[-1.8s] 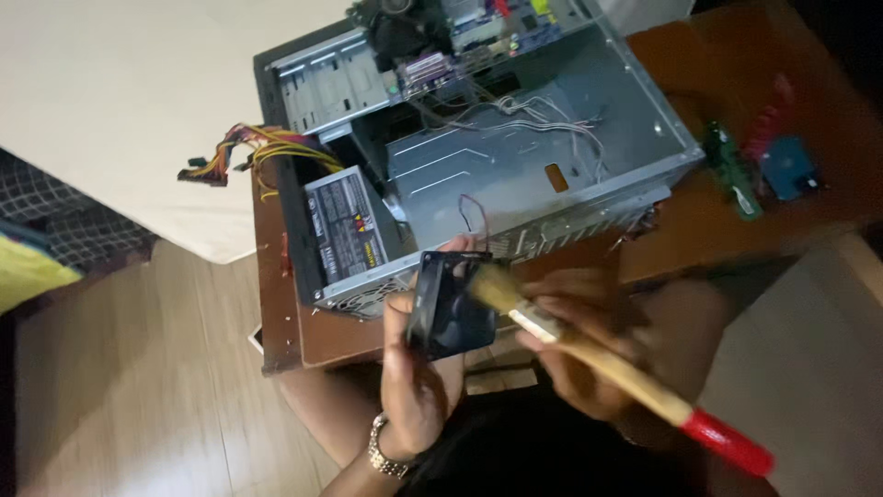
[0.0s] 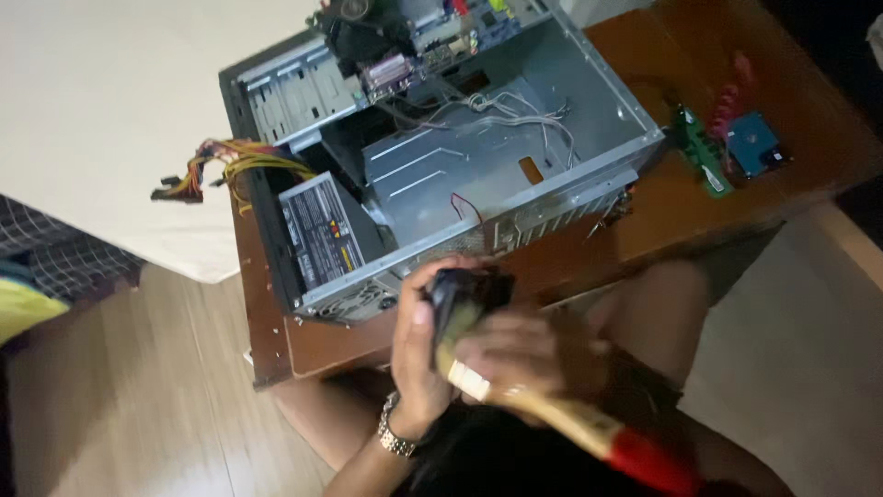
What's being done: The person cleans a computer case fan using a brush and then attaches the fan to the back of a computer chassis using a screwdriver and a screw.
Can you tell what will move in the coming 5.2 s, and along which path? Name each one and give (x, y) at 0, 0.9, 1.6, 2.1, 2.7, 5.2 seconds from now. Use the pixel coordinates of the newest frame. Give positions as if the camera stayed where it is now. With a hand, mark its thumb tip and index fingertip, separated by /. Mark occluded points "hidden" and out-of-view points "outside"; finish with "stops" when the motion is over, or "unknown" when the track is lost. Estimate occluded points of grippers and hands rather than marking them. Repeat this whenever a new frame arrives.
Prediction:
black square computer case fan: (465, 304) (467, 308) (445, 309) (444, 309) (450, 307) (439, 251)
wooden paintbrush with red handle tip: (559, 411) (582, 393) (560, 406) (542, 434) (584, 425) (497, 452)
left hand: (415, 311)/(451, 271) (415, 290)/(454, 256) (387, 286)/(430, 259) (389, 292)/(430, 262) (402, 301)/(433, 263) (444, 285)/(397, 225)
right hand: (488, 354)/(486, 338) (494, 388)/(496, 365) (526, 399)/(533, 389) (508, 402)/(493, 380) (587, 414)/(526, 414) (493, 402)/(502, 415)

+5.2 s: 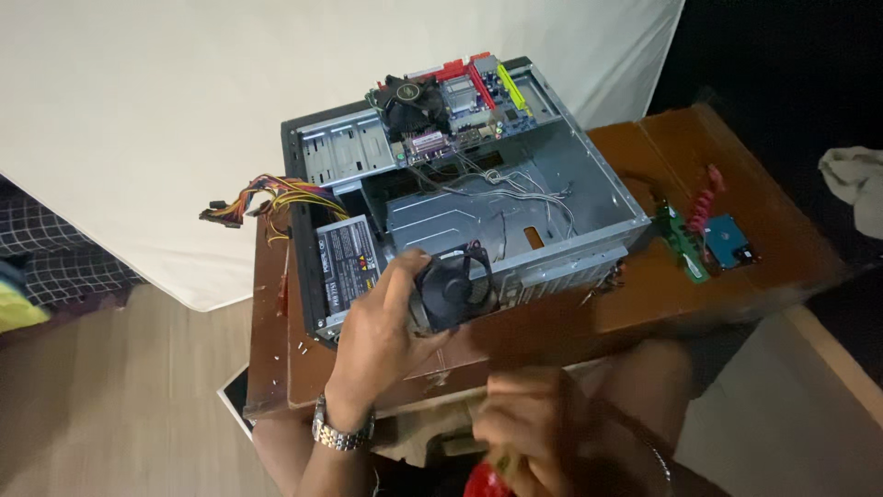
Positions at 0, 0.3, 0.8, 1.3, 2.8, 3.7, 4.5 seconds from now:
wooden paintbrush with red handle tip: (491, 475) (498, 390) (523, 353) (536, 349) (536, 349) (527, 425) (588, 346)
right hand: (492, 427)/(498, 442) (518, 384)/(516, 385) (542, 368)/(524, 335) (539, 359)/(526, 315) (530, 346)/(522, 319) (521, 413)/(519, 402) (589, 344)/(584, 310)

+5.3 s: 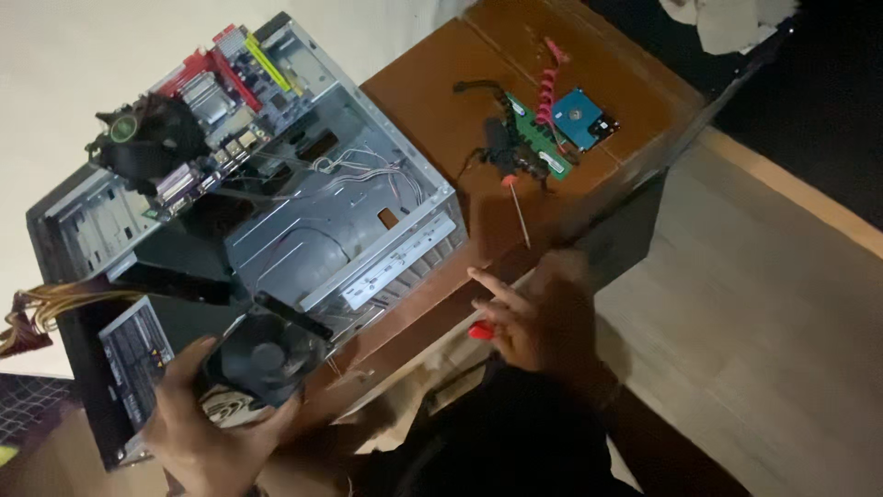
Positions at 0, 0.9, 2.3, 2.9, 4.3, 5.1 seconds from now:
wooden paintbrush with red handle tip: (487, 331) (469, 345) (368, 422) (466, 394) outside (303, 427)
left hand: (284, 374)/(203, 347) (289, 397)/(220, 354) (290, 394)/(222, 355) (289, 389)/(228, 348) (294, 388)/(224, 347) (303, 400)/(222, 356)
right hand: (488, 317)/(478, 302) (476, 329)/(449, 328) (363, 410)/(321, 387) (478, 385)/(475, 364) (333, 464)/(316, 454) (305, 403)/(305, 402)

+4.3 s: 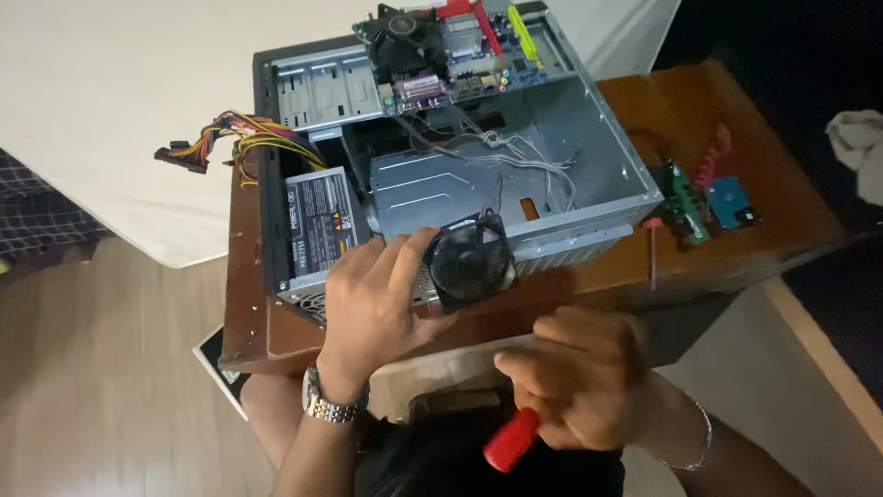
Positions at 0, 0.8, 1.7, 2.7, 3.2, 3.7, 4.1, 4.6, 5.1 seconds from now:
wooden paintbrush with red handle tip: (521, 431) (481, 330) (525, 313) (538, 273) stops
left hand: (473, 296)/(432, 232) (473, 310)/(429, 238) (479, 307)/(433, 236) (487, 340)/(444, 266) (490, 343)/(457, 257) (494, 343)/(458, 249) (498, 344)/(454, 250) (493, 337)/(463, 247) (469, 339)/(401, 285)
right hand: (524, 368)/(506, 354) (496, 309)/(497, 308) (507, 304)/(507, 267) (492, 312)/(515, 217) (487, 315)/(514, 219) stops

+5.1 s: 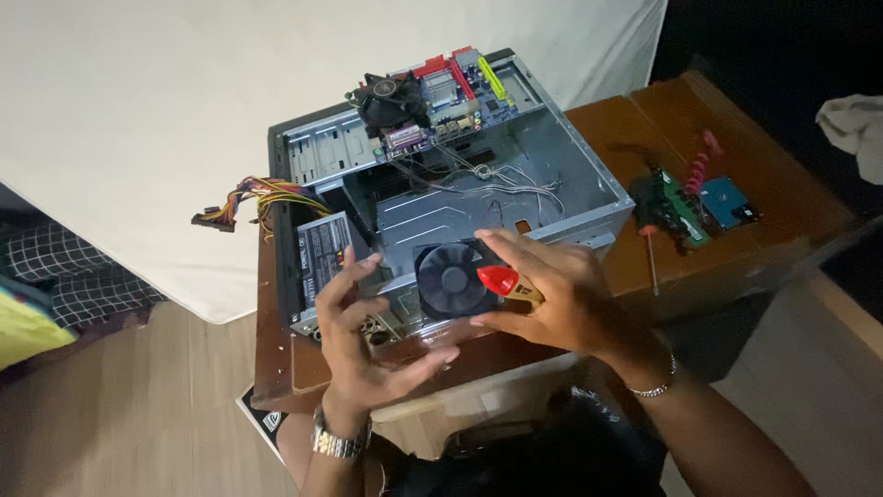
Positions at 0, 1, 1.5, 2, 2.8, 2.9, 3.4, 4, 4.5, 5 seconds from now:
black square computer case fan: (454, 279) (459, 302) (421, 481) (367, 285) (447, 181) (451, 186) (450, 196) (454, 209) (440, 190) (442, 235)
wooden paintbrush with red handle tip: (513, 284) (512, 330) (640, 415) (722, 238) (612, 234) (616, 234) (614, 250) (612, 269) stops
left hand: (454, 345)/(384, 299) (460, 341)/(424, 273) (369, 467)/(375, 425) (363, 341)/(309, 252) (445, 204)/(445, 142) (438, 220)/(440, 145) (438, 234)/(441, 157) (446, 245)/(443, 173) (433, 229)/(423, 157) (434, 221)/(419, 259)
right hand: (473, 325)/(486, 237) (483, 341)/(504, 269) (628, 411)/(612, 399) (724, 230)/(730, 223) (613, 271)/(613, 262) (618, 270)/(610, 243) (498, 189)/(501, 153) (487, 198)/(484, 179) (495, 197)/(481, 162) (469, 226)/(469, 229)

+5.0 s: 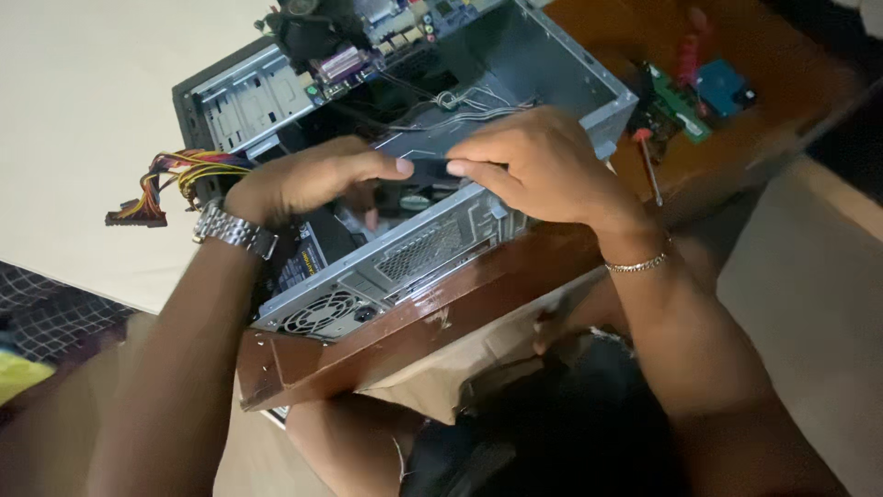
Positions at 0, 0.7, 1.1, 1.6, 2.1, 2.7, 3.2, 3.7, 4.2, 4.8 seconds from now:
black square computer case fan: (421, 184) (412, 212) (421, 212) (432, 213) (430, 203) hidden hidden hidden hidden hidden
left hand: (408, 167)/(398, 218) (415, 198)/(412, 224) (436, 198)/(442, 211) (422, 249)/(452, 223) (435, 257)/(461, 238) (453, 252)/(453, 187) (456, 249)/(461, 211) (450, 250)/(455, 210) (447, 246)/(461, 206) (444, 244)/(460, 215)
right hand: (452, 165)/(452, 170) (453, 182)/(487, 209) (455, 174)/(495, 209) (479, 158)/(500, 190) (486, 122)/(501, 150) (487, 118)/(500, 142) (483, 124)/(497, 144) (481, 125)/(500, 150) (481, 129)/(515, 167) (287, 432)/(287, 432)

